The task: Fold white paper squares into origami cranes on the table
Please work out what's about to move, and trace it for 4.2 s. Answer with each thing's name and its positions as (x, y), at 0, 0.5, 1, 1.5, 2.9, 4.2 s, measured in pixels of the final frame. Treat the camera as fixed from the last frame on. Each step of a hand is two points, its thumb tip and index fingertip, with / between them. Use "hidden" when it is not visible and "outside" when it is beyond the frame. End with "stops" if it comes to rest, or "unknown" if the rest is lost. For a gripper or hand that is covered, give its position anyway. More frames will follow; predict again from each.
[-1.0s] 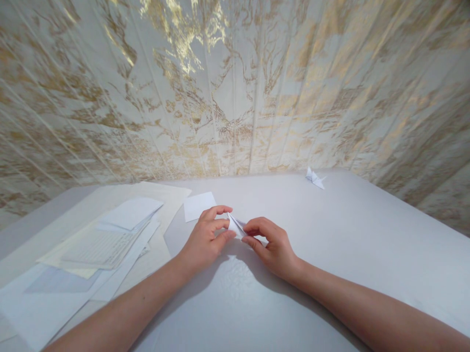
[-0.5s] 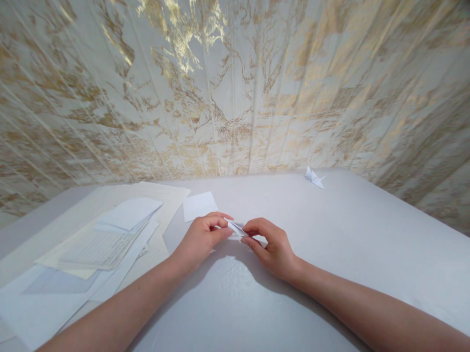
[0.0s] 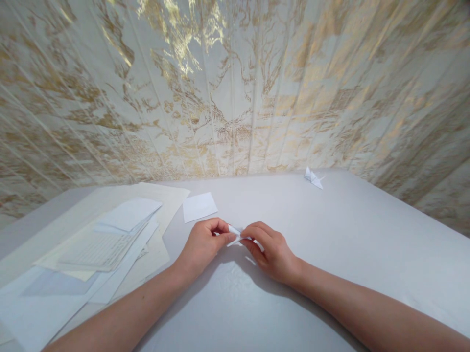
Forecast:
left hand: (236, 235)/(229, 238) (234, 231)/(239, 234) (231, 231)/(240, 228) (229, 227)/(237, 223) (233, 229)/(231, 230) (234, 232)/(239, 230)
right hand: (246, 241)/(241, 240) (245, 233)/(245, 237) (244, 230)/(246, 235) (244, 232)/(246, 236) (249, 236)/(244, 240) (248, 231)/(248, 234)

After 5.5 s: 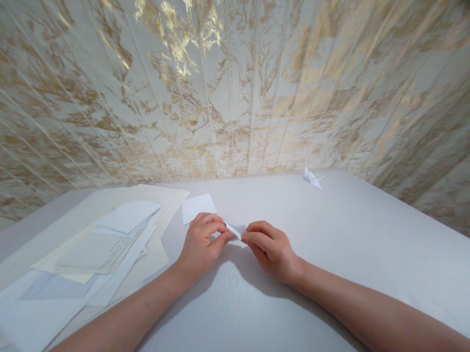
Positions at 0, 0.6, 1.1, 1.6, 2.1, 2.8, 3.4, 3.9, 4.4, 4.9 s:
partly folded white origami paper: (235, 236) (237, 239) (236, 240) (238, 249) (233, 260) (235, 258) (238, 254) (235, 256) (237, 247) (237, 247)
left hand: (232, 232)/(228, 238) (232, 233)/(235, 236) (229, 235)/(232, 240) (232, 240)/(232, 247) (232, 248)/(233, 253) (232, 248)/(234, 253) (232, 248)/(232, 252) (235, 243)/(233, 253) (236, 239)/(234, 242) (236, 239)/(235, 244)
right hand: (252, 238)/(240, 242) (255, 237)/(243, 244) (250, 239)/(242, 245) (242, 239)/(242, 242) (244, 249)/(238, 261) (244, 244)/(243, 251) (245, 244)/(245, 249) (241, 245)/(240, 251) (244, 239)/(243, 245) (244, 239)/(241, 245)

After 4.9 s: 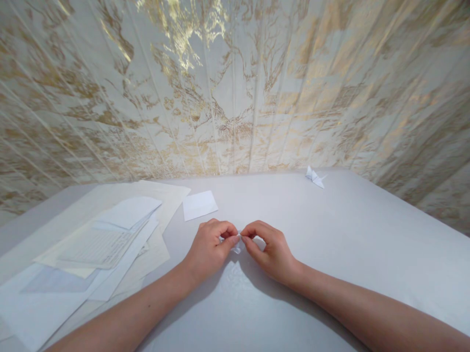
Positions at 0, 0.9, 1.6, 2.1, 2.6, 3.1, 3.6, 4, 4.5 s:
partly folded white origami paper: (238, 244) (241, 231) (240, 234) (240, 235) (240, 232) (239, 229) (242, 229) (240, 231) (240, 233)
left hand: (237, 237)/(236, 242) (232, 233)/(237, 231) (233, 232)/(234, 238) (234, 232)/(234, 241) (235, 234)/(232, 234) (235, 233)/(233, 227) (233, 230)/(236, 233) (231, 230)/(234, 238) (233, 232)/(234, 238)
right hand: (246, 237)/(242, 243) (250, 226)/(247, 231) (249, 229)/(248, 235) (246, 232)/(246, 237) (250, 231)/(250, 235) (251, 232)/(251, 235) (252, 227)/(254, 232) (246, 234)/(244, 235) (247, 232)/(248, 236)

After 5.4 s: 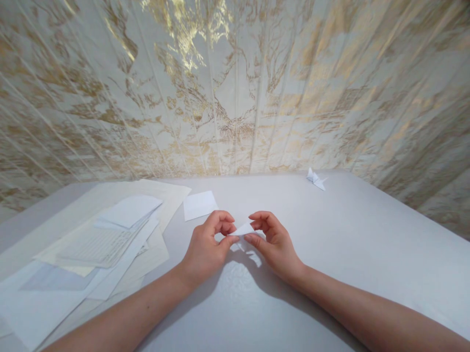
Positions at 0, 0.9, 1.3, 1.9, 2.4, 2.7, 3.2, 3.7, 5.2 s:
left hand: (236, 237)/(232, 225) (234, 232)/(232, 235) (233, 231)/(231, 235) (232, 230)/(230, 234) (233, 229)/(231, 236) (232, 231)/(231, 234) (229, 227)/(234, 231) (228, 230)/(230, 236) (229, 234)/(231, 240)
right hand: (247, 236)/(251, 221) (253, 235)/(251, 232) (254, 234)/(249, 239) (252, 235)/(247, 234) (251, 232)/(248, 233) (251, 233)/(245, 235) (249, 231)/(246, 231) (249, 233)/(246, 235) (244, 235)/(245, 229)

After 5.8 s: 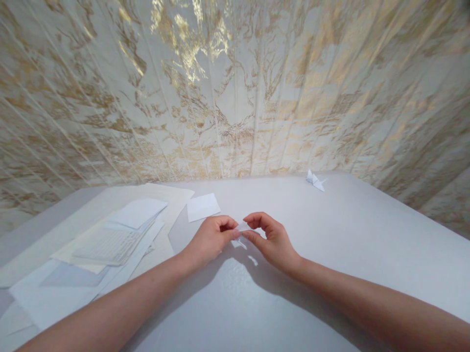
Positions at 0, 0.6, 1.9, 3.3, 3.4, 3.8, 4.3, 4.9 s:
partly folded white origami paper: (242, 231) (240, 223) (240, 217) (235, 222) (236, 222) (238, 225) (238, 235) (238, 236)
left hand: (242, 232)/(239, 235) (234, 219)/(236, 226) (240, 221)/(235, 217) (239, 221)/(234, 209) (239, 223)/(234, 207) (238, 225)/(237, 212) (236, 230)/(240, 223) (243, 236)/(237, 228)
right hand: (243, 231)/(245, 224) (243, 219)/(245, 226) (243, 220)/(245, 219) (242, 224)/(241, 227) (242, 224)/(242, 228) (248, 220)/(242, 224) (248, 226)/(240, 232) (247, 226)/(242, 232)

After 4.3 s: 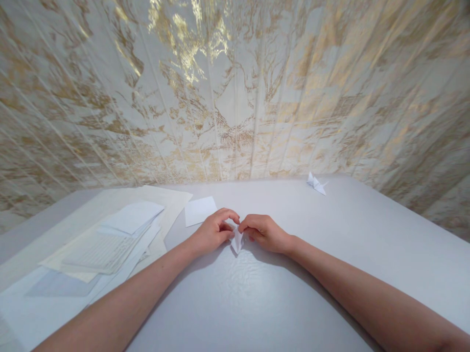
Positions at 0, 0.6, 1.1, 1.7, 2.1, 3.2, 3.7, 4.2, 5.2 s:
partly folded white origami paper: (237, 241) (238, 242) (240, 243) (238, 220) (236, 218) (239, 217) (239, 219) (239, 217) (239, 230)
left hand: (235, 236)/(239, 228) (242, 242)/(237, 233) (243, 241)/(231, 241) (242, 229)/(234, 222) (241, 226)/(235, 222) (240, 226)/(235, 224) (242, 226)/(235, 226) (240, 225)/(235, 226) (233, 228)/(234, 223)
right hand: (248, 231)/(240, 238) (246, 231)/(241, 238) (240, 233)/(245, 238) (246, 222)/(246, 227) (242, 225)/(242, 226) (245, 220)/(244, 224) (245, 219)/(245, 222) (244, 220)/(243, 225) (243, 224)/(240, 225)

